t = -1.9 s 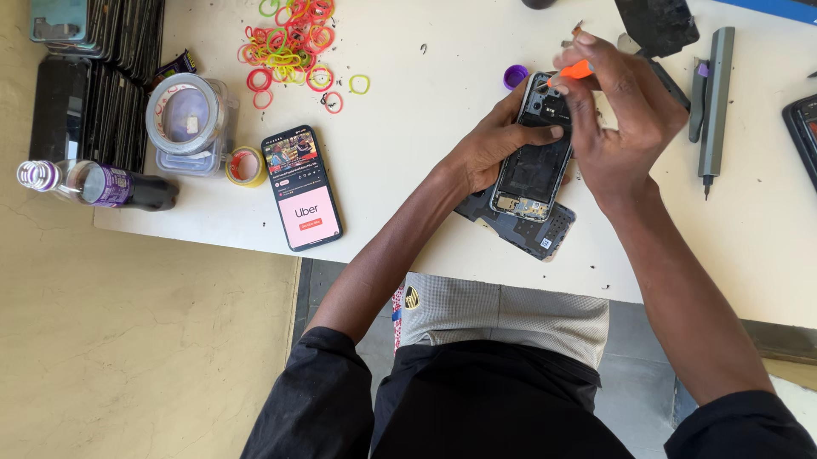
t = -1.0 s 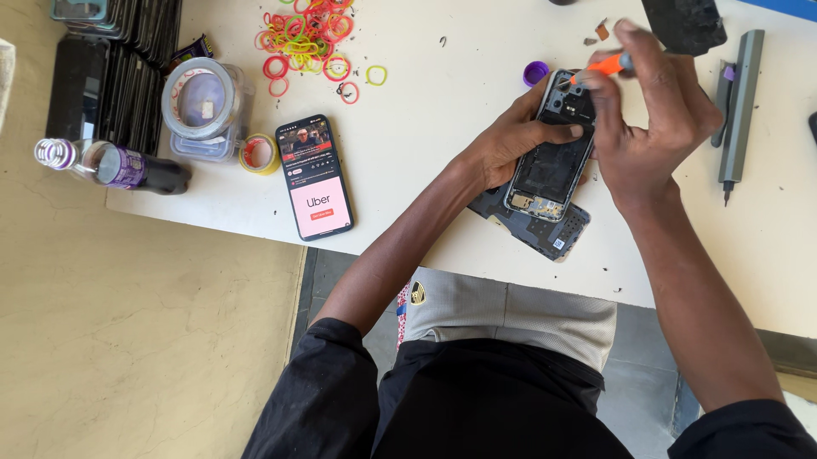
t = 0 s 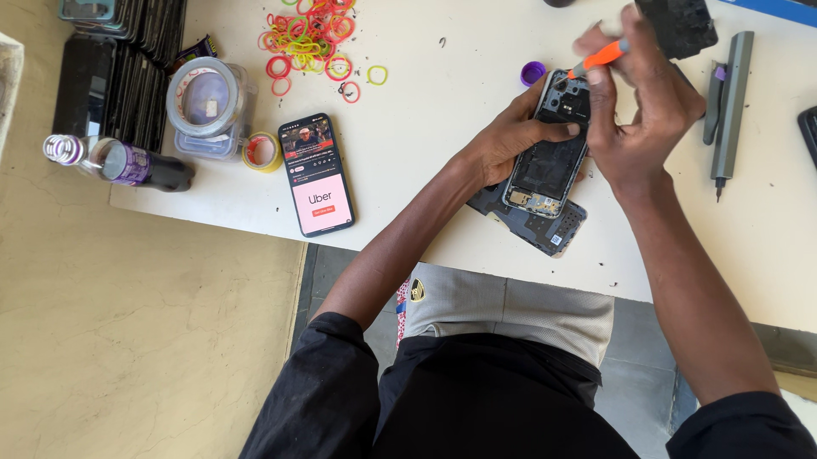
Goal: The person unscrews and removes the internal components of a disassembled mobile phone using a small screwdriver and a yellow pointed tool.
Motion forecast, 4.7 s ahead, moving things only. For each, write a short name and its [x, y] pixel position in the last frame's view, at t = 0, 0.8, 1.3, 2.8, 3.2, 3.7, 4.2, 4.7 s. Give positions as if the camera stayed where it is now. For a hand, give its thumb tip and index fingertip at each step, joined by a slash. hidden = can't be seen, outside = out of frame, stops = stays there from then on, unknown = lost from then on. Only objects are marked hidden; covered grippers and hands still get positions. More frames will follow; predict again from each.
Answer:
small orange and grey screwdriver: [603, 56] [609, 52] [608, 59] [623, 50] [673, 31] [658, 35] [647, 43] [651, 44]
left hand: [574, 134]/[573, 82] [578, 132]/[574, 82] [577, 135]/[576, 88] [580, 136]/[580, 83] [582, 135]/[587, 74] stops
right hand: [597, 66]/[631, 16] [599, 56]/[635, 12] [604, 69]/[627, 24] [602, 52]/[650, 16] [661, 32]/outside [644, 35]/outside [647, 52]/outside [638, 38]/outside

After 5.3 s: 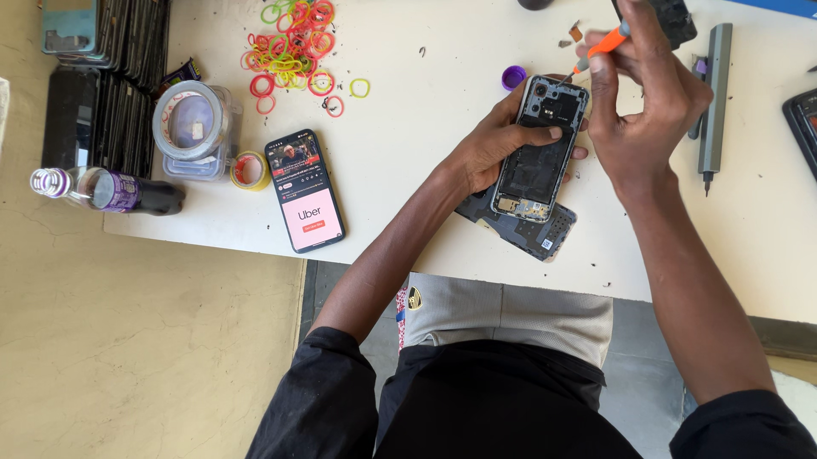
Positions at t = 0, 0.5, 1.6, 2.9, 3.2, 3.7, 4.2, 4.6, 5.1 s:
disassembled phone with exposed internals: [539, 149] [539, 148] [540, 150] [539, 151] [540, 152] [553, 137] [544, 133] [545, 136] [545, 140]
small orange and grey screwdriver: [604, 46] [604, 51] [606, 54] [600, 54] [608, 54] [663, 39] [525, 132] [527, 127] [514, 173]
left hand: [561, 138]/[563, 80] [560, 136]/[560, 85] [562, 137]/[562, 87] [559, 140]/[561, 85] [559, 140]/[562, 87] [557, 133]/[566, 88] [534, 115]/[547, 92] [528, 119]/[541, 94] [542, 120]/[539, 88]
right hand: [599, 55]/[630, 2] [593, 52]/[625, 6] [596, 53]/[626, 18] [591, 59]/[622, 16] [586, 56]/[633, 14] [645, 53]/[720, 4] [520, 146]/[522, 91] [520, 143]/[522, 87] [513, 185]/[504, 158]

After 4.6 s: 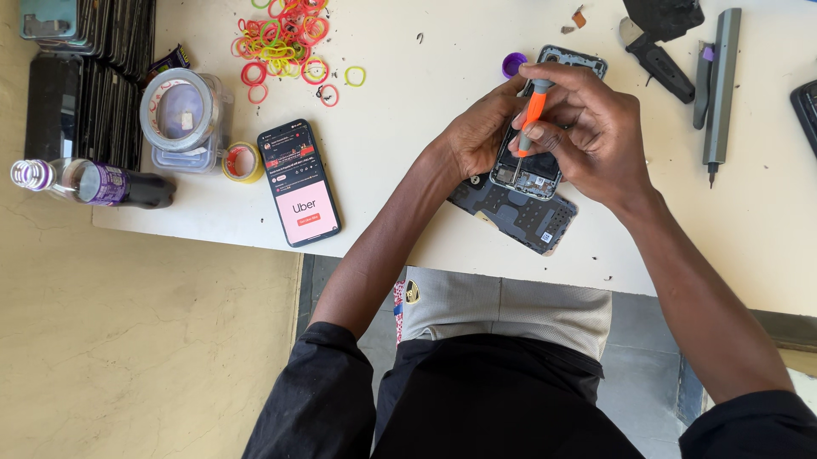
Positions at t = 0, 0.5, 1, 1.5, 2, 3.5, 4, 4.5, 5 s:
small orange and grey screwdriver: [531, 115] [518, 163] [518, 168] [529, 124] [526, 126] [528, 135] [533, 130] [522, 140] [527, 134]
left hand: [531, 106]/[545, 79] [546, 107]/[543, 73] [548, 106]/[542, 72] [531, 104]/[532, 77] [531, 99]/[535, 76] [537, 102]/[532, 75] [537, 105]/[531, 75] [537, 99]/[531, 76] [537, 91]/[530, 75]
right hand: [523, 132]/[527, 72] [515, 175]/[507, 148] [512, 175]/[511, 151] [526, 128]/[531, 84] [520, 133]/[526, 90] [512, 151]/[528, 103] [527, 137]/[541, 93] [515, 154]/[520, 114] [507, 152]/[528, 101]

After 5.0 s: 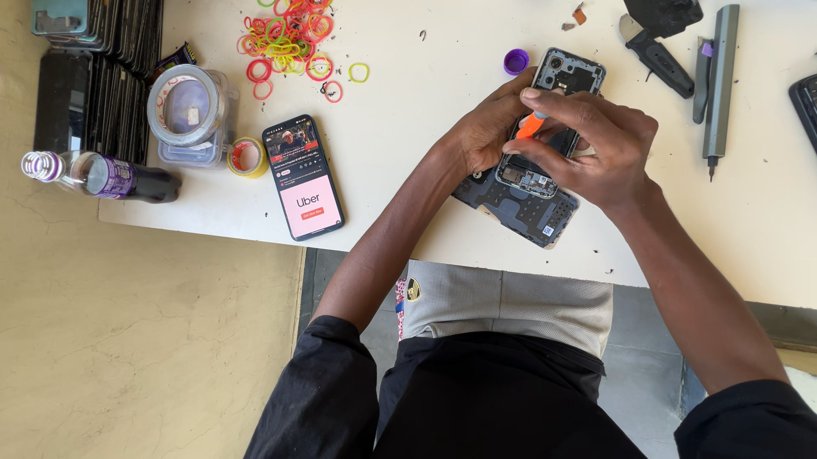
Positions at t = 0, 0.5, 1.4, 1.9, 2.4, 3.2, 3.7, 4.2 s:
small orange and grey screwdriver: [529, 126] [521, 139] [526, 133] [521, 138] [541, 122] [540, 121] [540, 123] [536, 152]
left hand: [538, 87]/[531, 73] [541, 98]/[533, 74] [545, 93]/[535, 74] [549, 93]/[535, 72] [543, 104]/[550, 78] [541, 104]/[553, 90] [545, 101]/[553, 85] [549, 97]/[541, 69]
right hand: [509, 144]/[529, 93] [523, 148]/[525, 118] [513, 149]/[533, 108] [507, 156]/[525, 114] [535, 127]/[537, 83] [536, 133]/[531, 82] [536, 131]/[531, 86] [538, 163]/[534, 131]

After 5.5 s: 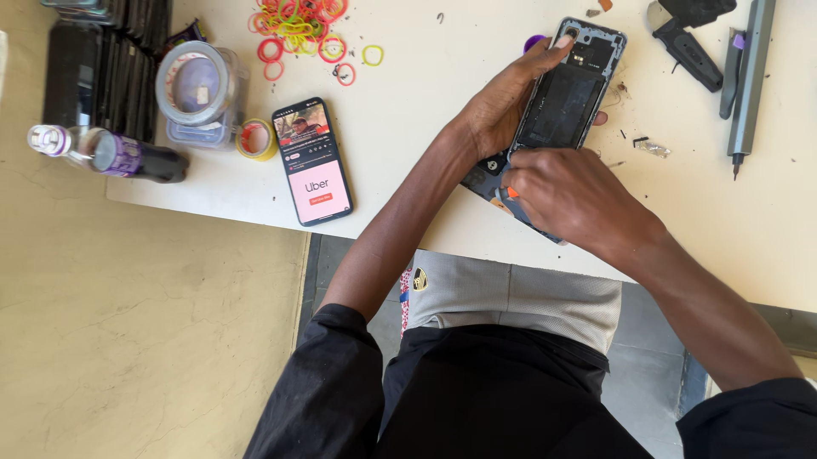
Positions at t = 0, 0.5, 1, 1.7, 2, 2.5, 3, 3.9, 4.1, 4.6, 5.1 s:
disassembled phone with exposed internals: [566, 102] [564, 102] [561, 99] [562, 100] [560, 100] [559, 100] [558, 100] [576, 55] [569, 142] [548, 164] [532, 157]
small orange and grey screwdriver: [512, 193] [589, 126] [596, 134] [596, 148] [592, 147] [589, 150] [590, 147] [667, 91] [677, 106] [714, 79] [691, 76]
left hand: [568, 45]/[589, 60] [567, 57]/[581, 77] [563, 55]/[576, 64] [560, 56]/[574, 67] [560, 53]/[578, 77] [561, 54]/[579, 80] [565, 56]/[583, 77] [461, 6]/outside outside/[619, 38] [600, 143]/[648, 75] [591, 129]/[599, 112]
right hand: [527, 189]/[515, 186] [563, 141]/[558, 134] [573, 145]/[562, 137] [566, 164]/[552, 156] [568, 162]/[548, 154] [555, 170]/[544, 156] [548, 173]/[547, 156] [622, 94]/[621, 106] [632, 130]/[616, 120] [724, 51]/[689, 83] [655, 92]/[677, 68]

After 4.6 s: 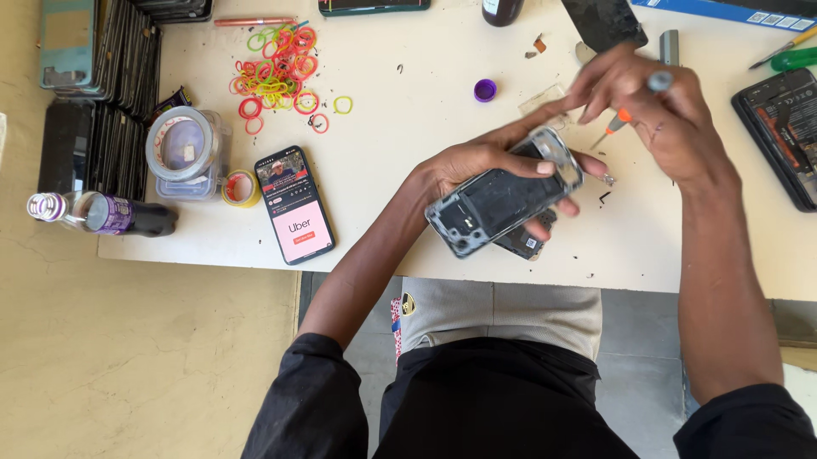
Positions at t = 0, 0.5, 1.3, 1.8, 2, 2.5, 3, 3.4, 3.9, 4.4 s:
disassembled phone with exposed internals: [504, 193] [492, 187] [491, 188] [489, 187] [484, 185] [481, 183] stops
small orange and grey screwdriver: [628, 111] [615, 108] [603, 118] [596, 124] [591, 121] [584, 125] [594, 113] [585, 118] [587, 119] [574, 116]
left hand: [544, 171]/[579, 110] [539, 159]/[545, 143] [533, 155]/[540, 141] [525, 150]/[536, 139] [500, 102]/[539, 131] [502, 113]/[533, 133] [500, 113]/[532, 127] [497, 110]/[528, 133] stops
right hand: [629, 90]/[612, 115] [587, 123]/[603, 102] [588, 129]/[576, 124] [585, 127]/[565, 129] [579, 141]/[550, 127] [570, 124]/[561, 106] [579, 113]/[573, 107] [580, 116]/[570, 115] [567, 126]/[561, 117] [563, 116]/[560, 90]

